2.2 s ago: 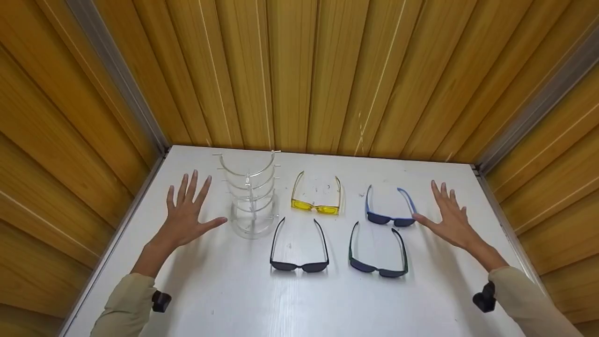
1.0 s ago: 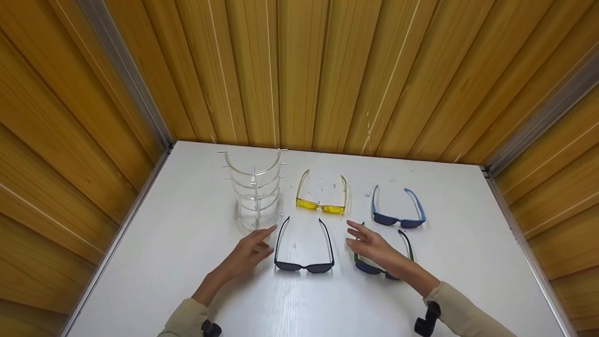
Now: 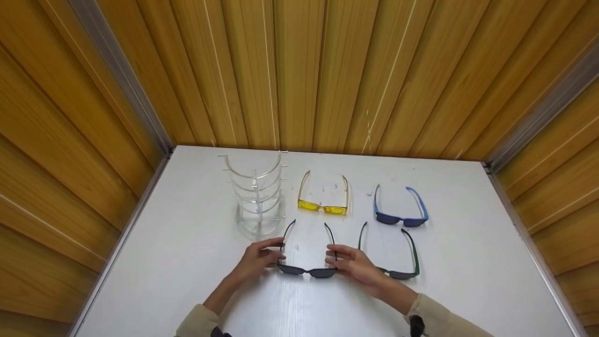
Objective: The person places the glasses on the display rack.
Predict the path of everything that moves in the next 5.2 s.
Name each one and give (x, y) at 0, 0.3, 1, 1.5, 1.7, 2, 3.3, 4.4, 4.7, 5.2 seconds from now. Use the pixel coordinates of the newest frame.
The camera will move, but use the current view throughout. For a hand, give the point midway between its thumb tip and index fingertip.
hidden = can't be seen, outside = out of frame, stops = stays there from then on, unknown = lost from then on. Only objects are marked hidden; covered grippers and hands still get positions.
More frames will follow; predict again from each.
black sunglasses: (307, 271) (307, 272) (289, 274) (278, 267) (274, 264) (269, 250) (260, 217) stops
left hand: (287, 250) (286, 252) (266, 258) (253, 254) (248, 250) (244, 239) (237, 211) stops
right hand: (336, 257) (336, 259) (321, 254) (308, 249) (304, 246) (301, 238) (291, 215) stops

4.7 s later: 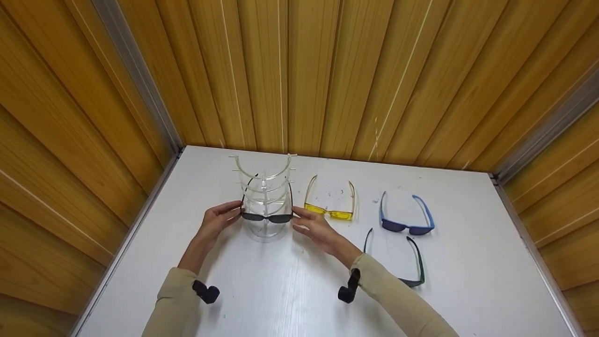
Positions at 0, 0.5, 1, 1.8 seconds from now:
left hand: (245, 210) (245, 211) (245, 211) (257, 234)
right hand: (298, 217) (296, 217) (296, 217) (374, 239)

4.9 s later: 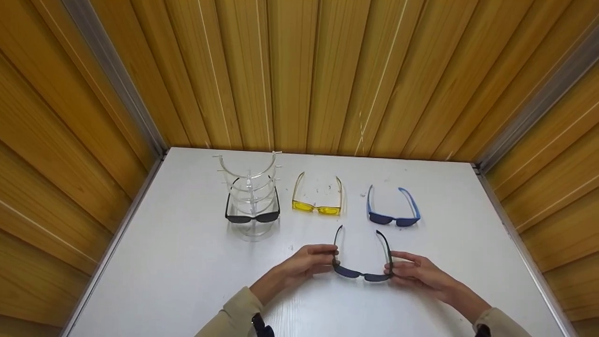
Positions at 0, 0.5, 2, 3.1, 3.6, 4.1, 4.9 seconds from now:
green-framed dark sunglasses: (362, 274) (342, 278) (295, 244) (280, 249) (281, 253) (270, 252) (259, 236)
left hand: (340, 257) (318, 261) (267, 231) (250, 239) (253, 243) (242, 243) (232, 227)
right hand: (397, 263) (379, 265) (334, 228) (317, 231) (318, 235) (306, 234) (296, 222)

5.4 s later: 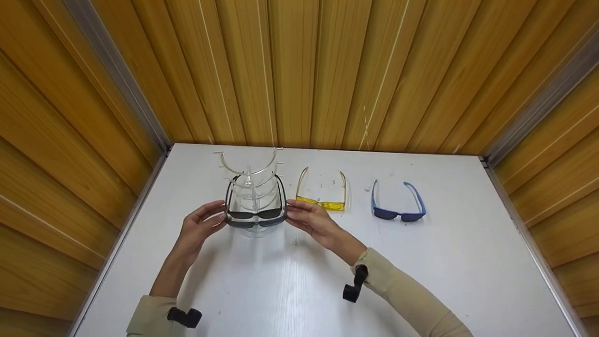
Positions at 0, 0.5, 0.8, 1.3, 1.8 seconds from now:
green-framed dark sunglasses: (256, 223) (254, 212) (253, 205) stops
left hand: (229, 212) (228, 201) (227, 195) (230, 194) (222, 196)
right hand: (293, 212) (292, 204) (289, 201) (288, 201) (296, 202)

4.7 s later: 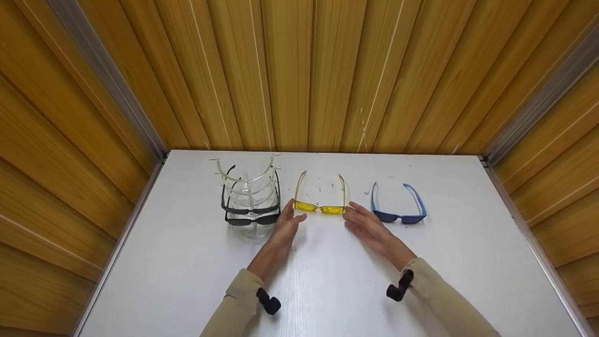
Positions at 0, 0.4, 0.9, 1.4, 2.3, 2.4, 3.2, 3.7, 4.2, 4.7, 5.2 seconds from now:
yellow sunglasses: (319, 208) (320, 208) (328, 230) (332, 241) (336, 247) (336, 248) (336, 256) (334, 255) (323, 256) (309, 259) (290, 259)
left hand: (305, 211) (306, 210) (306, 229) (305, 235) (311, 240) (310, 240) (313, 241) (308, 241) (297, 241) (279, 243) (260, 241)
right hand: (355, 212) (353, 211) (364, 225) (363, 236) (366, 236) (365, 237) (368, 241) (366, 238) (359, 240) (344, 241) (327, 240)

